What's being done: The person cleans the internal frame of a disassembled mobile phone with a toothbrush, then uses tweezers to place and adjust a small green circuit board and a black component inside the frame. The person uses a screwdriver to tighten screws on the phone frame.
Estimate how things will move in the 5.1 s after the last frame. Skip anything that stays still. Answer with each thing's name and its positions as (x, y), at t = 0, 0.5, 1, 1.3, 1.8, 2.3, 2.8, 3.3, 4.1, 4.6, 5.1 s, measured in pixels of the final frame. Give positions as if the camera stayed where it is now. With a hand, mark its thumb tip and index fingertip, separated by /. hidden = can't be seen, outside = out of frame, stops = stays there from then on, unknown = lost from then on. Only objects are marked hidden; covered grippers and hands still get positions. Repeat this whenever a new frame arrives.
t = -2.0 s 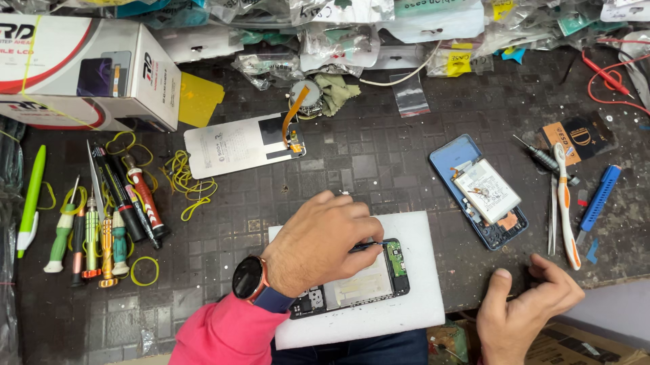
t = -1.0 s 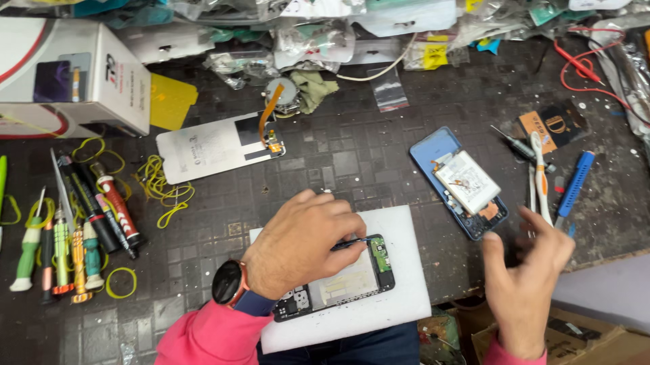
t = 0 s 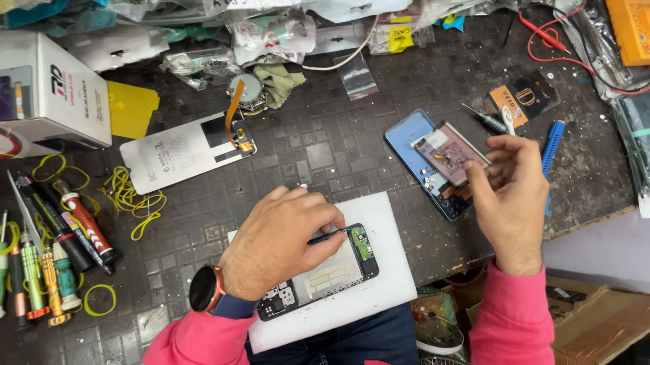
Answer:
silver phone battery: (451, 155) (420, 170) stops
small black speaker module: hidden (439, 156) (439, 156) (451, 161) (490, 166) (423, 230) (422, 239) (416, 238) (401, 256) (362, 248) (362, 247)
right hand: (469, 162)/(493, 143) (422, 194)/(434, 184) (446, 177)/(450, 167) (458, 169)/(466, 156) (493, 184)/(502, 180) (425, 240)/(430, 224) (422, 249)/(424, 228) (400, 264)/(445, 213) (405, 265)/(424, 258) (370, 252)/(380, 242) (370, 248)/(377, 244)

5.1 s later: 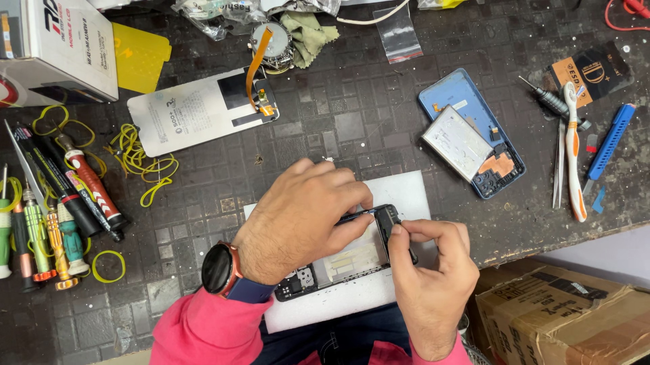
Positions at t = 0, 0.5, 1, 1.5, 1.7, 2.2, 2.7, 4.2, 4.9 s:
black phone frame: (340, 254) (340, 254) (340, 254) (340, 254) (340, 254) (343, 250) (380, 247) (378, 240) (400, 250)
small black speaker module: (391, 229) (388, 227) (387, 226) (389, 229) (390, 228) (394, 226) (406, 196) (390, 184) (411, 192)
left hand: (367, 222)/(360, 209) (367, 222)/(360, 209) (365, 221)/(358, 209) (365, 223)/(360, 210) (365, 223)/(362, 210) (366, 215)/(359, 202) (381, 201)/(378, 184) (381, 192)/(375, 187) (393, 246)/(399, 195)
right hand: (398, 230)/(406, 226) (391, 228)/(399, 223) (387, 225)/(396, 226) (385, 230)/(382, 211) (380, 230)/(378, 209) (389, 229)/(404, 199) (409, 207)/(406, 186) (400, 187)/(389, 188) (429, 193)/(407, 188)

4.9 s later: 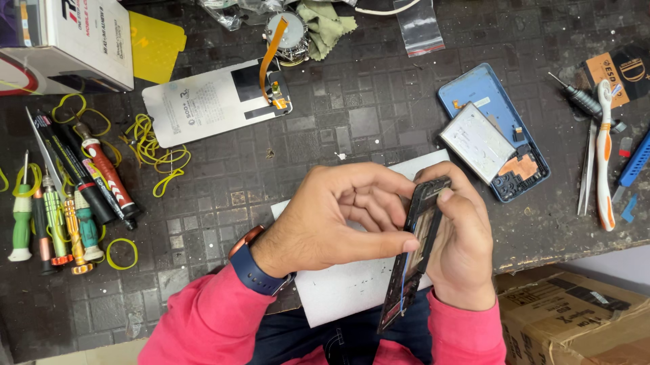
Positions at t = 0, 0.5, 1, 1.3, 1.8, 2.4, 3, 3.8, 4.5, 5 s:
black phone frame: (414, 251) (402, 248) (361, 260) (366, 292) (464, 246) (451, 259) (420, 314) (446, 316) (449, 313) (451, 315)
small black speaker module: (429, 193) (418, 188) (410, 196) (431, 230) hidden hidden hidden hidden hidden hidden
left hand: (407, 248)/(415, 196) (398, 205)/(395, 193) (374, 175)/(393, 185) (394, 207)/(408, 220) (329, 136)/(362, 154) (339, 143)/(330, 139) (346, 211)/(340, 198) outside/(447, 362) (457, 349)/(455, 359) (460, 355)/(454, 360)
right hand: (447, 194)/(425, 188) (433, 194)/(417, 187) (418, 210)/(412, 169) (415, 238)/(424, 233) (530, 243)/(528, 223) (548, 295)/(506, 286) (412, 333)/(435, 329) outside/(501, 337) outside/(499, 346) outside/(484, 346)

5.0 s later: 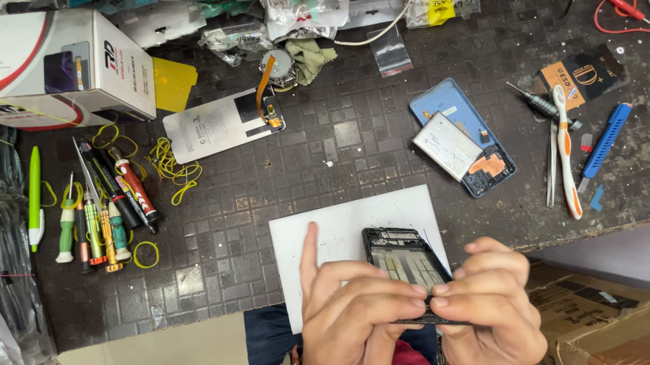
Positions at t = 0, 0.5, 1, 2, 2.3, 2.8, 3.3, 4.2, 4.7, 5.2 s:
black phone frame: (410, 272) (418, 272) (416, 279) (378, 228) (377, 227) (374, 225) (373, 224) (369, 228) (369, 234) (368, 234)
small black speaker module: hidden hidden (412, 330) (334, 250) (332, 248) (332, 246) (329, 245) (326, 250) (328, 258) (326, 255)
left hand: (419, 304)/(412, 307) (416, 301)/(417, 307) (393, 313)/(375, 297) (315, 259)/(302, 241) (315, 258)/(302, 240) (334, 260)/(324, 240) (342, 263)/(325, 242) (342, 282)/(332, 237) (342, 284)/(324, 229) (341, 285)/(319, 220)
right hand: (431, 318)/(441, 298) (440, 319)/(468, 289) (413, 301)/(433, 302) (370, 280)/(359, 232) (378, 266)/(390, 223) (413, 237)/(434, 214) (408, 239)/(429, 210) (405, 251)/(411, 236) (413, 256)/(422, 230) (358, 282)/(350, 272)

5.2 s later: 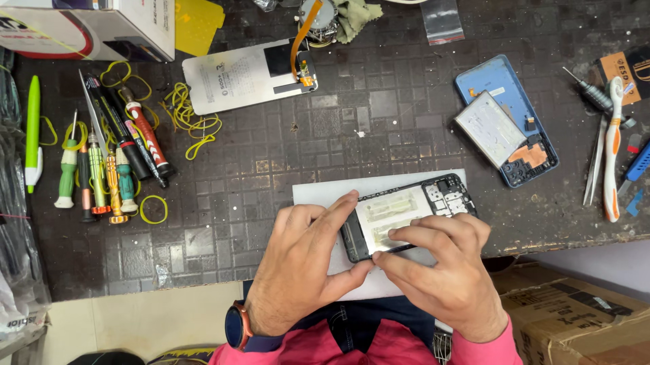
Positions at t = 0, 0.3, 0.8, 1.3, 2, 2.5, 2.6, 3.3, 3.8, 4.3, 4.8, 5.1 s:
black phone frame: (404, 218) (406, 213) (412, 211) (413, 211) (418, 209) (423, 217) (427, 214) (452, 240) (424, 235) (405, 220) (397, 192) (396, 197)
small black speaker module: (353, 236) (356, 230) (352, 221) (352, 220) (356, 221) (365, 234) (367, 234) (365, 249) (363, 260) (351, 236) (341, 207) (341, 214)
white foam pad: (383, 237) (383, 237) (383, 237) (383, 237) (383, 237) (383, 237) (383, 237) (383, 237) (383, 237) (383, 237) (389, 226) (385, 222)
left hand: (366, 269)/(352, 197) (372, 269)/(355, 219) (367, 240)/(354, 231) (368, 239)/(358, 233) (373, 243)/(358, 230) (389, 270)/(353, 230) (389, 272)/(355, 228) (401, 288)/(387, 268) (368, 259)/(356, 228) (355, 214)/(333, 202) (365, 225)/(338, 176) (371, 241)/(340, 178)
right hand: (384, 267)/(380, 257) (386, 248)/(385, 240) (383, 237)/(386, 230) (385, 232)/(384, 230) (385, 232)/(390, 229) (396, 251)/(398, 248) (395, 257)/(401, 256) (391, 249)/(411, 278) (391, 285)/(393, 277) (372, 272)/(389, 249) (478, 176)/(522, 147) (486, 168)/(511, 126)

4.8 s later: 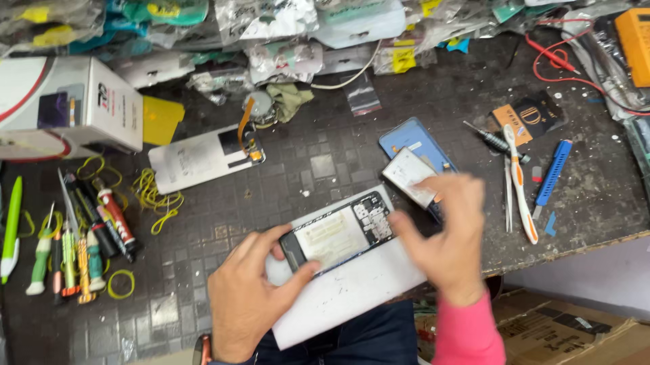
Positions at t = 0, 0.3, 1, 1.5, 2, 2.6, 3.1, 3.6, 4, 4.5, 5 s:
black phone frame: (337, 234) (337, 238) (336, 235) (337, 233) (337, 237) (339, 238) (339, 236) (341, 249) (351, 265) (356, 262) (355, 261)
silver phone battery: (411, 177) (410, 177) (479, 126) (456, 153) stops
small black speaker module: (294, 253) (293, 259) (294, 257) (294, 254) (294, 259) (296, 260) (296, 258) (298, 270) (307, 280) (311, 276) (311, 274)
grey precision screwdriver: (495, 142) (495, 142) (497, 139) (499, 138) (510, 118) (522, 112) (499, 137) (495, 132) (480, 140) (470, 144) (482, 136)
left hand: (315, 266)/(287, 227) (322, 280)/(288, 228) (322, 277)/(285, 224) (323, 275)/(288, 223) (323, 278)/(290, 230) (325, 279)/(292, 229) (324, 276)/(292, 229) (328, 284)/(293, 239) (334, 303)/(304, 247) (338, 303)/(311, 246) (338, 305)/(310, 246)
right hand: (394, 212)/(417, 185) (409, 205)/(417, 170) (496, 127)/(495, 121) (500, 143)/(501, 134) (508, 136)/(518, 129) (513, 121)/(525, 116) (479, 142)/(494, 130) (472, 135)/(495, 116) (457, 141)/(477, 133) (446, 148)/(466, 137) (456, 139)/(481, 121)

